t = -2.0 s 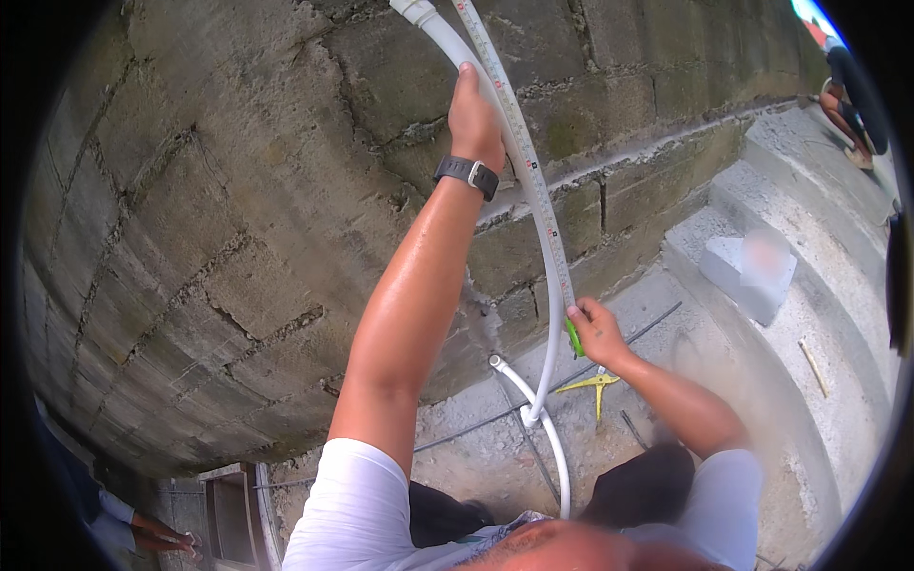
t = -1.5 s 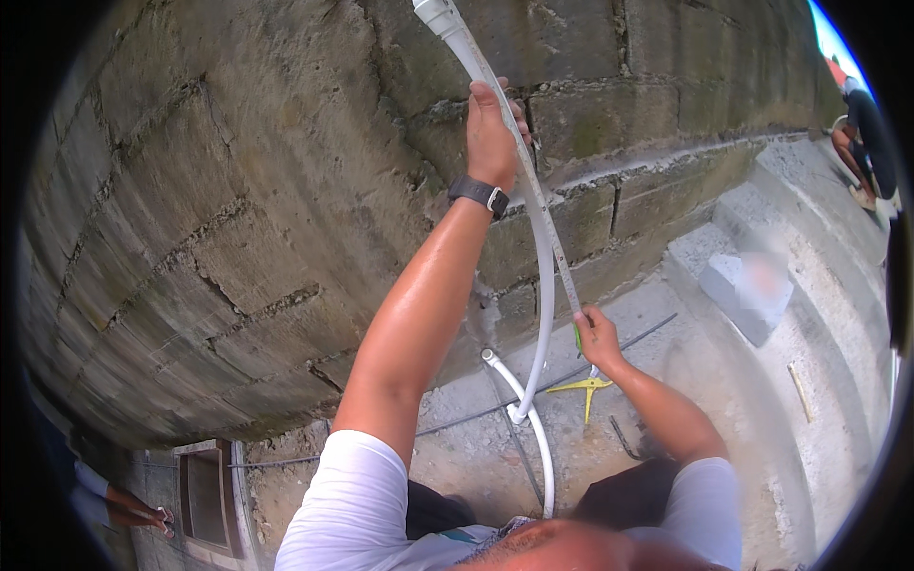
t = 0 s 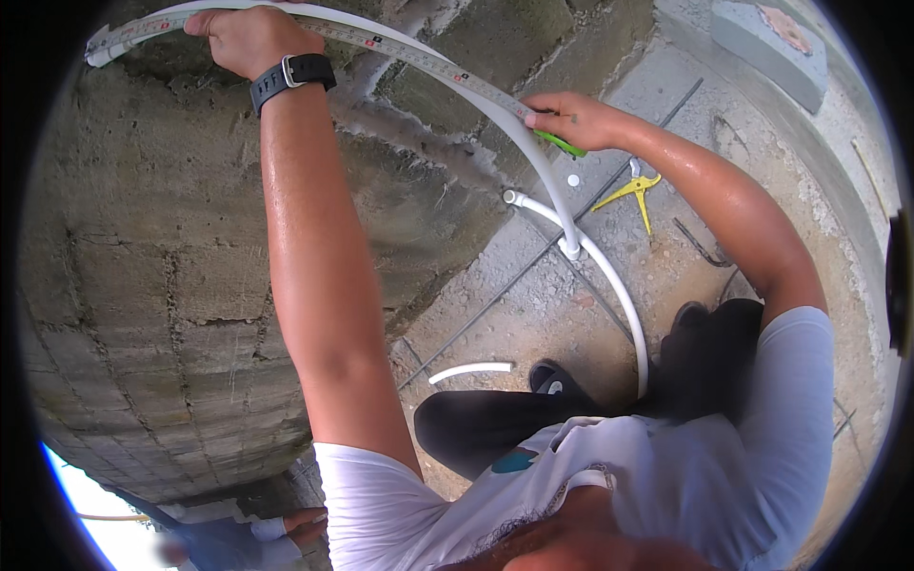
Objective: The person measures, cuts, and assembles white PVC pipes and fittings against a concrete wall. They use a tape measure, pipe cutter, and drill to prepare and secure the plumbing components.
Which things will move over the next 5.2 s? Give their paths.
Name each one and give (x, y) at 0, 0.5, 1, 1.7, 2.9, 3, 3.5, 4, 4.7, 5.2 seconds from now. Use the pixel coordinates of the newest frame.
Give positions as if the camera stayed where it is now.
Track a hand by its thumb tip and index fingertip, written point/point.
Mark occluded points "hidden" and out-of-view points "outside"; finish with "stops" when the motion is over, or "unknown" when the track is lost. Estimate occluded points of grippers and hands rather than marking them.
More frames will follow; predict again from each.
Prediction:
green tape measure: (560, 141) (532, 155) (539, 165) (539, 162) (540, 166) (538, 162) (565, 123) (810, 204) hidden hidden
white pipe with elbow fitting: (400, 40) (371, 82) (389, 93) (394, 92) (413, 98) (419, 97) (464, 121) (571, 122) (576, 192) (549, 222)
left hand: (180, 35)/outside (160, 94)/(209, 47) (152, 94)/(203, 53) (158, 85)/(207, 47) (486, 146)/(487, 127) (485, 140)/(490, 124) (483, 139)/(490, 124) (569, 109)/(589, 103) (576, 197)/(574, 198) (545, 236)/(541, 235)
right hand: (526, 121)/(515, 111) (493, 142)/(486, 133) (508, 153)/(495, 144) (496, 144)/(490, 135) (495, 147)/(485, 136) (494, 141)/(484, 129) (536, 101)/(532, 86) (795, 177)/(812, 164) (645, 204)/(656, 199) (618, 191)/(651, 186)

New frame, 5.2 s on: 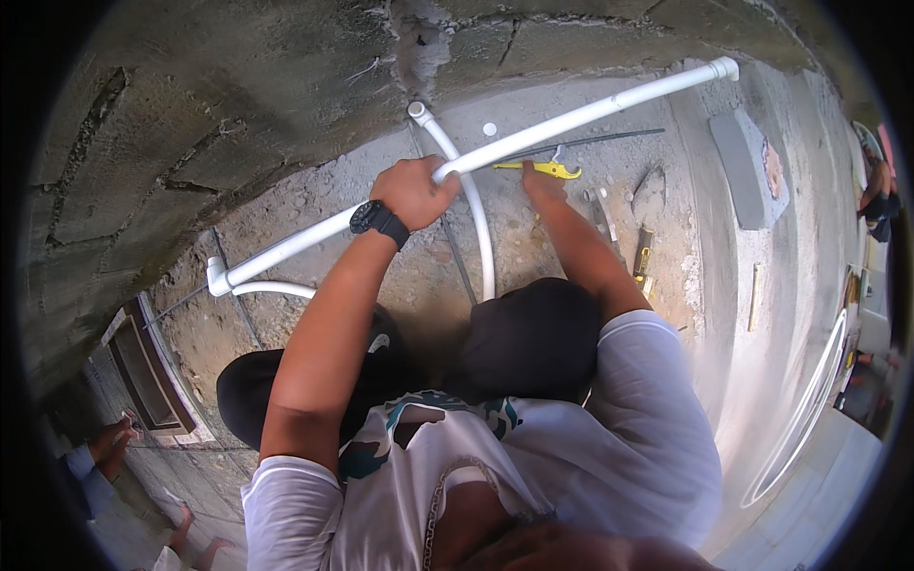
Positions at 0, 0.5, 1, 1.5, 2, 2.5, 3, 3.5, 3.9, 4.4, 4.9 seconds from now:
yellow pipe cutter: (547, 168) (526, 201) (562, 211) (568, 201) (567, 196) (560, 189) (560, 183) (555, 178) (539, 181) (515, 226) (523, 218)
white pipe with elbow fitting: (464, 164) (455, 148) (527, 141) (542, 146) (539, 150) (537, 141) (537, 135) (533, 137) (616, 82) (579, 109) (579, 109)
white pipe section with end fitting: hidden hidden hidden hidden hidden hidden hidden hidden (379, 197) (387, 185) (666, 183)
left hand: (456, 177)/(442, 172) (443, 165)/(432, 163) (528, 148)/(515, 147) (543, 154)/(528, 147) (556, 164)/(533, 142) (555, 154)/(524, 138) (562, 153)/(523, 127) (557, 151)/(522, 130) (539, 148)/(500, 124) (557, 144)/(539, 130) (693, 257)/(712, 143)
right hand: (521, 162)/(552, 175) (532, 181)/(526, 188) (564, 229)/(550, 186) (554, 207)/(556, 166) (547, 212)/(553, 173) (542, 212)/(550, 174) (546, 212)/(556, 197) (542, 206)/(556, 207) (525, 212)/(545, 227) (505, 244)/(523, 222) (677, 214)/(667, 191)

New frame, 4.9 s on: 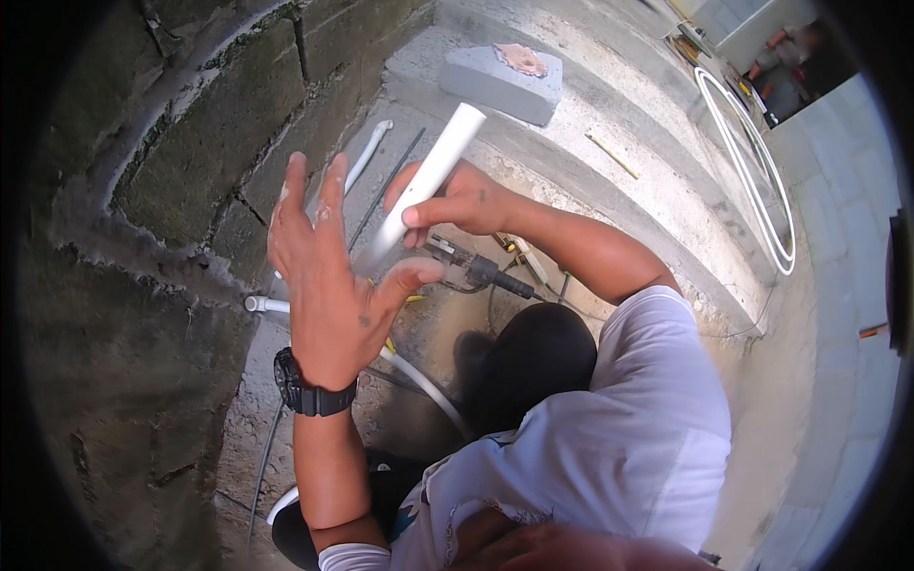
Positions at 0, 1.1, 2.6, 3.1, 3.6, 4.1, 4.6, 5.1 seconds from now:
white pipe with elbow fitting: (360, 160) (360, 160) (311, 172) (179, 341) (172, 371) (195, 385) (181, 332) (140, 342)
white pipe section with end fitting: (423, 186) outside outside outside outside outside hidden hidden
long white pipe with threaded elbow: (411, 374) (411, 374) (411, 374) (411, 374) (411, 374) (364, 340) (435, 360) (432, 355)
left hand: (422, 251)/(345, 170) (342, 290)/(316, 288) (250, 324)/(235, 334) (230, 258)/(219, 235) (175, 352)/(176, 340) (149, 377)/(152, 368) (165, 334)/(170, 310) (144, 338)/(144, 319)
right hand: (412, 219)/(398, 209) (409, 174)/(399, 159) (317, 185)/(318, 171) (264, 268)/(241, 242) (327, 308)/(334, 291) (297, 308)/(300, 301) (334, 301)/(334, 298) (335, 295)/(334, 293)

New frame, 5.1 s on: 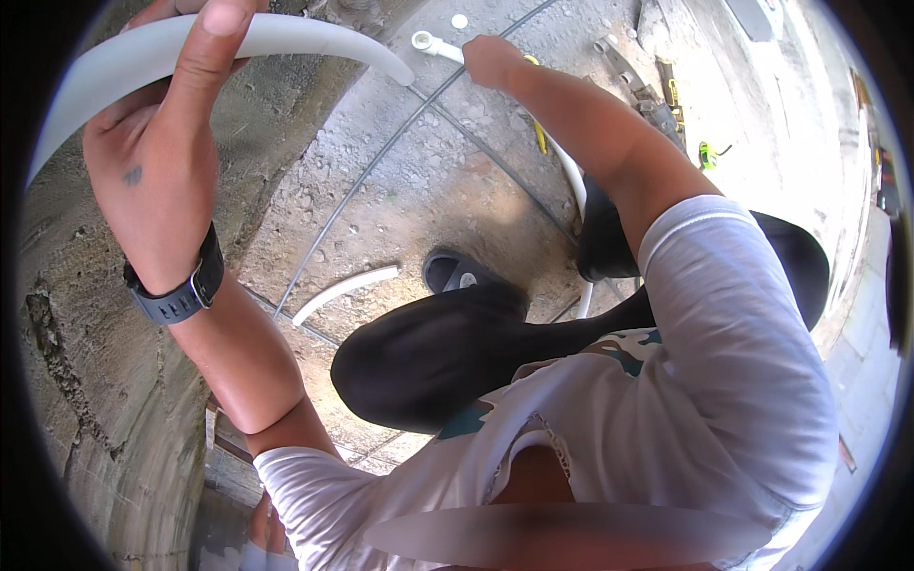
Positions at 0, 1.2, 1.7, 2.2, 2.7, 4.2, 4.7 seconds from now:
white pipe with elbow fitting: (200, 40) (293, 6) (388, 118) (423, 157) (417, 154) stops
long white pipe with threaded elbow: (571, 171) (537, 118) stops
small pale wooden stick: hidden hidden hidden (779, 96) (674, 43) (594, 38) (583, 49)
left hand: (233, 1)/outside outside (419, 125)/(394, 102) (437, 156)/(433, 152) (446, 134)/(440, 128) (457, 105)/(453, 99) (458, 109)/(453, 103)
right hand: (478, 63)/(473, 62) (678, 96)/(689, 88) (754, 84)/(754, 84) (780, 106)/(788, 110) (704, 63)/(698, 48) (599, 18)/(601, 15) (581, 24)/(586, 21)

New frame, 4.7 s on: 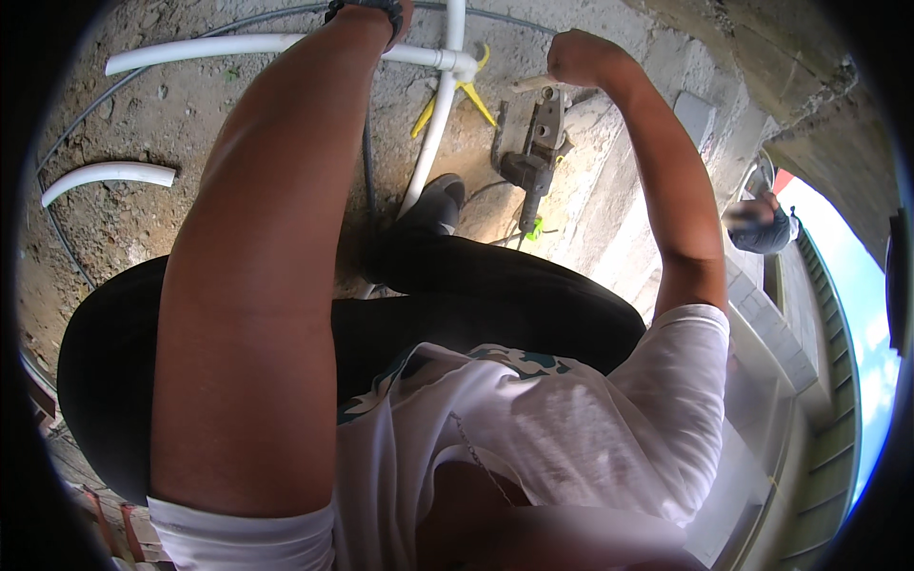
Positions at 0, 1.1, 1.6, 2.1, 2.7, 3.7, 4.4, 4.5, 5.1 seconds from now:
small pale wooden stick: (536, 83) (543, 80) (543, 82) (546, 82) (543, 84) (550, 78) (543, 85) (544, 85) (574, 81)
left hand: (380, 34)/(379, 26) (364, 48)/(368, 31) (366, 45)/(370, 33) (363, 48)/(366, 36) (364, 49)/(369, 35) (368, 47)/(371, 33) (367, 49)/(369, 36) (366, 50)/(369, 38) (367, 62)/(369, 37)
right hand: (559, 67)/(563, 69) (565, 62)/(570, 64) (568, 66)/(573, 72) (567, 68)/(575, 73) (573, 76)/(573, 77) (572, 67)/(580, 74) (573, 75)/(572, 74) (572, 76)/(572, 75) (593, 78)/(592, 80)

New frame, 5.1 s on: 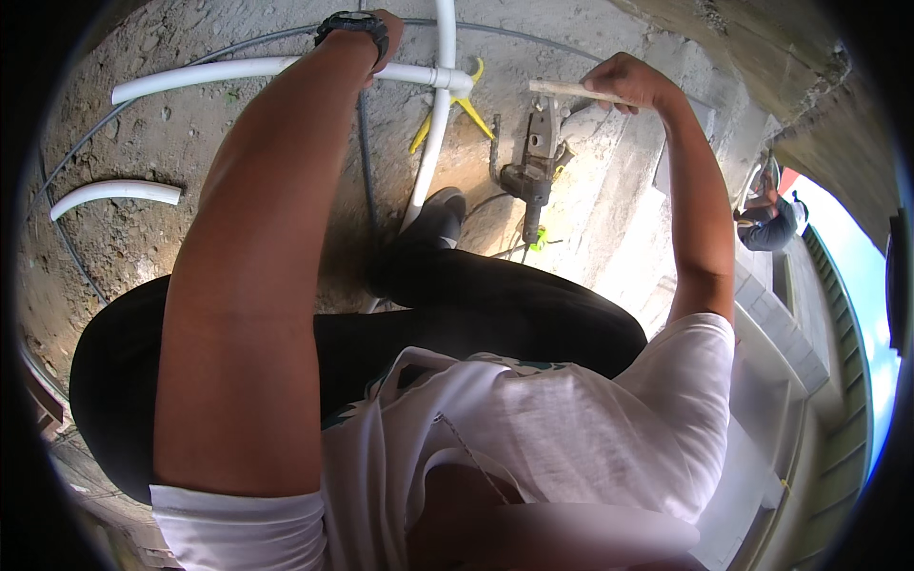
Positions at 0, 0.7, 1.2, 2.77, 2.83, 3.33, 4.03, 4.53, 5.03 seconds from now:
white pipe with elbow fitting: (293, 66) (307, 72) (481, 51) outside outside outside (758, 39) (736, 15) hidden
gray pipe welding tool: (534, 171) (534, 171) (534, 171) (483, 67) (485, 70) (466, 60) (462, 61) stops
small pale wooden stick: (568, 90) (635, 246) (546, 217) hidden hidden hidden hidden hidden hidden
left hand: (363, 80)/(365, 56) (339, 93)/(345, 59) (454, 78)/(455, 42) unknown
right hand: (587, 87)/(587, 89) (641, 263)/(639, 260) (551, 226)/(552, 224) (497, 96)/(492, 82) (499, 98)/(494, 85) (482, 88)/(481, 77) stops

